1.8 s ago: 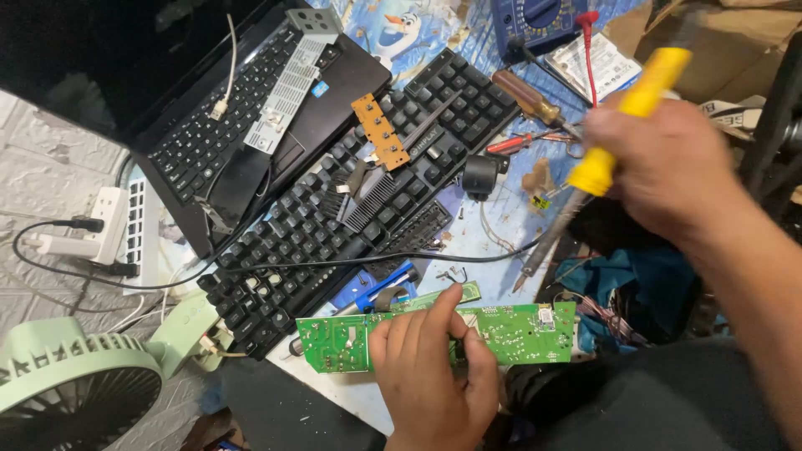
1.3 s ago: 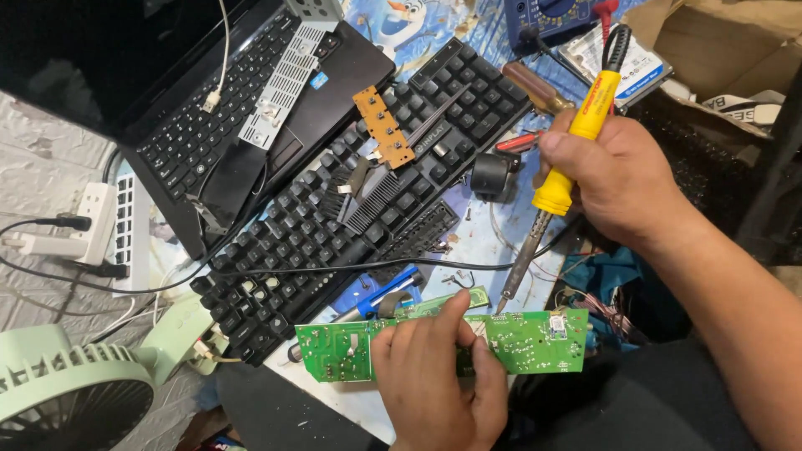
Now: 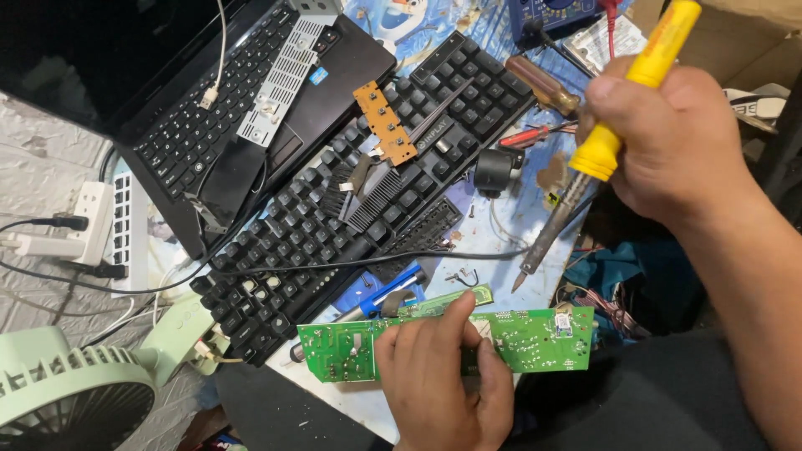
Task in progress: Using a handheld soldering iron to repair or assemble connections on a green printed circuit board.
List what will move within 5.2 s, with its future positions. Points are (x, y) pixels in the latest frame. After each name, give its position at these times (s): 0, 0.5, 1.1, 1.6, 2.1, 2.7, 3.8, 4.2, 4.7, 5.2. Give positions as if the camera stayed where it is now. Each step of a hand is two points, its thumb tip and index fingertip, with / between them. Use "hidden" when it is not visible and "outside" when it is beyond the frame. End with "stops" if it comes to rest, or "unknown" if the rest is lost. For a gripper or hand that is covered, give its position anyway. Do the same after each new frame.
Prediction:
yellow soldering iron: (600, 149) (642, 190) (747, 228) (706, 250) (666, 277) (660, 277) (661, 276) (659, 273) (669, 273) (660, 272)
right hand: (594, 92)/(592, 117) (659, 159)/(624, 170) (783, 231)/(765, 215) (725, 240)/(704, 235) (678, 258)/(684, 270) (667, 256)/(674, 273) (670, 252)/(677, 271) (663, 252)/(672, 271) (679, 251)/(687, 268) (668, 251)/(675, 268)

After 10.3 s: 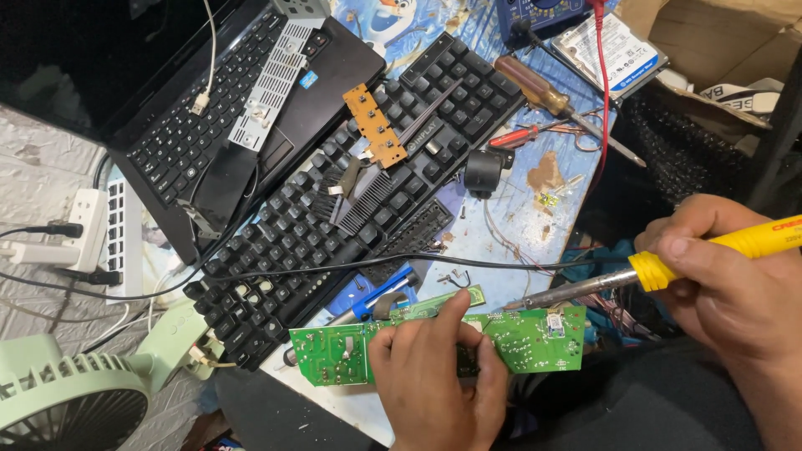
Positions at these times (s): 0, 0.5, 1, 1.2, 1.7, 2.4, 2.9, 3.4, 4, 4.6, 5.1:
yellow soldering iron: (659, 268) (652, 271) (650, 272) (650, 273) (639, 245) (632, 237) (630, 235) (632, 233) (630, 235) (638, 229) (631, 234)
right hand: (666, 245)/(673, 259) (657, 247)/(664, 263) (655, 249)/(662, 263) (653, 248)/(663, 266) (632, 226)/(641, 237) (623, 214)/(634, 225) (618, 207)/(635, 226) (621, 208)/(637, 226) (619, 209)/(634, 227) (629, 201)/(643, 219) (622, 206)/(641, 227)

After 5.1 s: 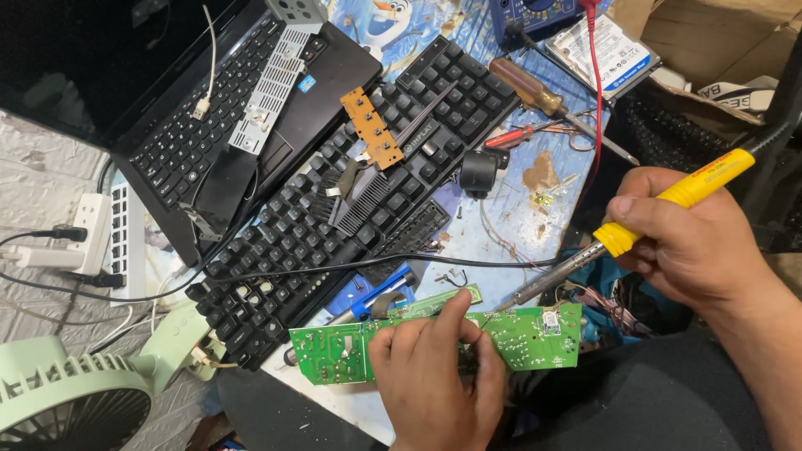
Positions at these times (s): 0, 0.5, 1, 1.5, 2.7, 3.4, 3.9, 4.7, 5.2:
yellow soldering iron: (625, 232) (625, 231) (626, 232) (623, 231) (631, 233) (630, 233) (629, 234) (630, 232) (652, 247)
left hand: (481, 336)/(468, 297) (481, 335)/(469, 296) (482, 334)/(471, 296) (480, 334)/(468, 295) (484, 337)/(473, 300) (486, 337)/(473, 298) (484, 335)/(472, 299) (488, 350)/(473, 307) (484, 342)/(469, 301)
right hand: (615, 204)/(635, 225) (612, 205)/(630, 227) (614, 205)/(631, 224) (609, 205)/(627, 224) (620, 206)/(635, 224) (616, 207)/(637, 228) (615, 207)/(634, 228) (619, 203)/(635, 223) (650, 216)/(664, 238)

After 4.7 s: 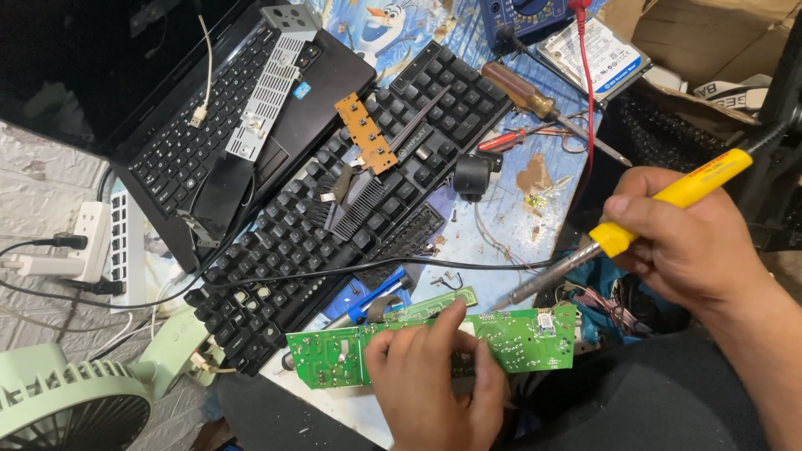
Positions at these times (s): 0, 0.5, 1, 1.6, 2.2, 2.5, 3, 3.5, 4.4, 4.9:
yellow soldering iron: (623, 232) (645, 246) (639, 252) (636, 251) (634, 251) (644, 251) (645, 269) (633, 270) stops
right hand: (611, 203)/(628, 223) (643, 216)/(656, 237) (634, 224)/(641, 237) (629, 222)/(636, 237) (627, 222)/(634, 237) (641, 223)/(649, 239) (643, 239)/(655, 260) (631, 241)/(644, 267) (630, 242)/(643, 270) (629, 246)/(645, 274)

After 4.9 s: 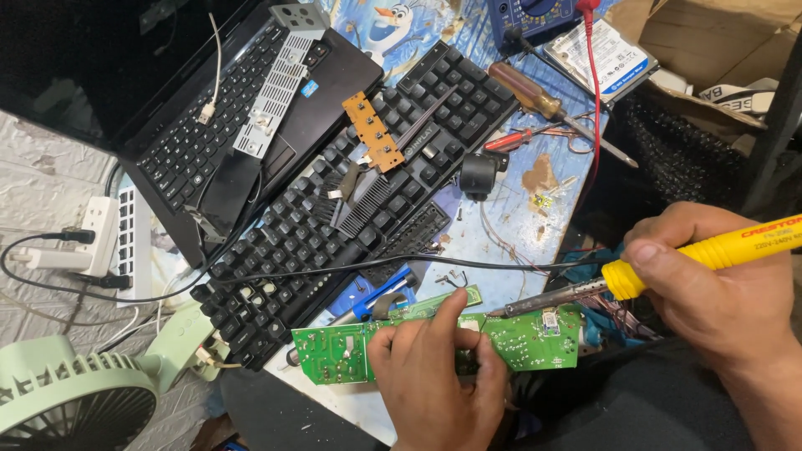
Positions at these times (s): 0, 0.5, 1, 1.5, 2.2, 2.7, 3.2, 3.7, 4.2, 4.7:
yellow soldering iron: (637, 274) (650, 267) (636, 272) (636, 275) (635, 276) (639, 284) (660, 271) (643, 277) (641, 279) (654, 273)
right hand: (633, 247)/(650, 275) (653, 237)/(665, 259) (635, 245)/(647, 268) (634, 249)/(647, 273) (634, 250)/(647, 274) (634, 270)/(645, 284) (658, 250)/(667, 266) (642, 258)/(652, 275) (639, 258)/(646, 276) (655, 250)/(663, 274)

